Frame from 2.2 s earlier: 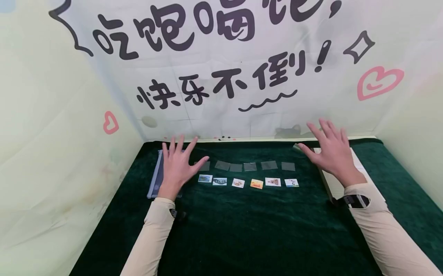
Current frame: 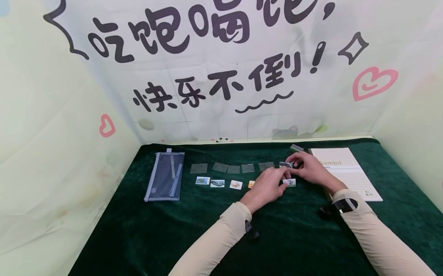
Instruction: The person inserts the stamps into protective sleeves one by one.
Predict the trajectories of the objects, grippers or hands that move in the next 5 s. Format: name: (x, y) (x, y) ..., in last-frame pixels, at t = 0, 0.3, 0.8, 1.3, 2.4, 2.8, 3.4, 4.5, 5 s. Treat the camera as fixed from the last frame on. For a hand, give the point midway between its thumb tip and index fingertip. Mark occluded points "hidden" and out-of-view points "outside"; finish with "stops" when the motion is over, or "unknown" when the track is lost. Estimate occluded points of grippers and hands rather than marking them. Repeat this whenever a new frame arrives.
white and blue-green stamp: (289, 182) (291, 181) (284, 176) (249, 168) (249, 172) (249, 173) (250, 174) (252, 177) (252, 178)
clear protective sleeve: (286, 165) (285, 166) (282, 165) (265, 172) (259, 177) (259, 176) (259, 175) (261, 178) (261, 179)
left hand: (292, 182) (293, 182) (284, 176) (249, 167) (247, 176) (248, 176) (249, 177) (251, 180) (251, 180)
right hand: (289, 166) (289, 164) (285, 161) (268, 171) (266, 178) stops

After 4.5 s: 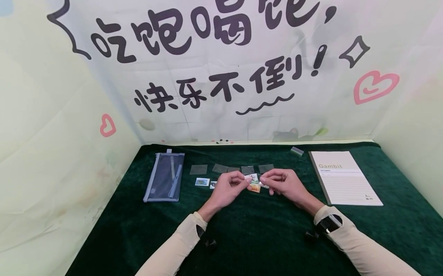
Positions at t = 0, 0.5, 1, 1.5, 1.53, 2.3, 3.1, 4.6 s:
white and blue-green stamp: (252, 179) (251, 180) (251, 181) (252, 182) (252, 182) (255, 183) (257, 182) (260, 185)

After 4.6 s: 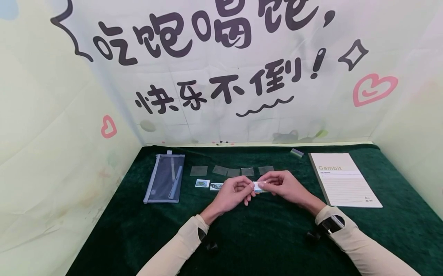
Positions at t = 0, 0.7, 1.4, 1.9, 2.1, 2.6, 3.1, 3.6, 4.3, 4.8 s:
white and blue-green stamp: (260, 186) (285, 181) (288, 184) (288, 185) (288, 185) (288, 185) (288, 185) hidden hidden hidden
white stamp with red picture: hidden (272, 187) (271, 186) (269, 183) (269, 183) (270, 181) (255, 172) (241, 177) stops
clear protective sleeve: (260, 186) (285, 181) (288, 184) (288, 185) (288, 185) (288, 185) (288, 185) hidden hidden hidden
clear protective sleeve: (266, 170) (266, 170) (266, 170) (266, 170) (266, 168) (264, 170) (259, 165) (255, 181) stops
left hand: (256, 188) (268, 186) (273, 186) (272, 185) (272, 185) (272, 182) (259, 175) (244, 178) stops
right hand: (262, 183) (285, 177) (285, 179) (271, 168) (271, 169) (271, 169) (266, 165) (259, 179) (260, 181) (259, 183)

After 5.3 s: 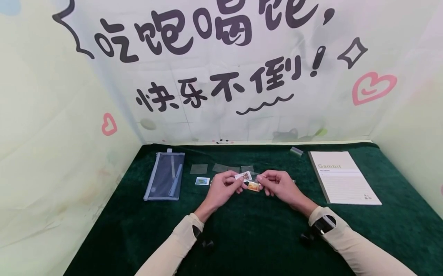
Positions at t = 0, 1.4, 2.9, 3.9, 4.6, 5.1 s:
white stamp with red picture: (244, 177) (248, 182) (253, 182) (255, 183) stops
left hand: (245, 180) (248, 185) (248, 183) (250, 185) stops

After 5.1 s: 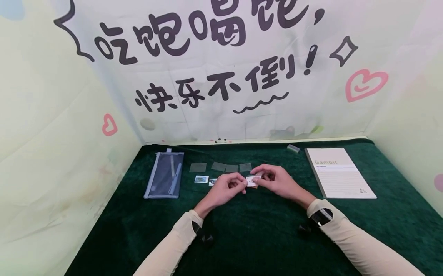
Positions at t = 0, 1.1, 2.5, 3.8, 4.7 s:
white stamp with red picture: (253, 181) (267, 176) (266, 178) hidden hidden
orange stamp: hidden (253, 183) (248, 181) (241, 176) (242, 176)
clear protective sleeve: (254, 181) (267, 176) (266, 178) hidden hidden
clear protective sleeve: (245, 167) (245, 167) (244, 169) (253, 179) (254, 179)
left hand: (249, 184) (253, 183) (249, 182) (241, 176) (240, 177)
right hand: (254, 177) (267, 174) (248, 168) (260, 180) (259, 180)

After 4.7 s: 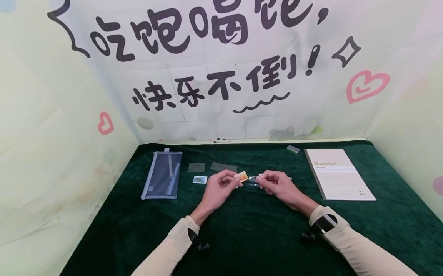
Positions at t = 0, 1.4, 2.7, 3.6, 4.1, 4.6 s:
orange stamp: (242, 177) (244, 181) (245, 186) (245, 185) (246, 186) (249, 185)
left hand: (240, 178) (243, 182) (245, 188) stops

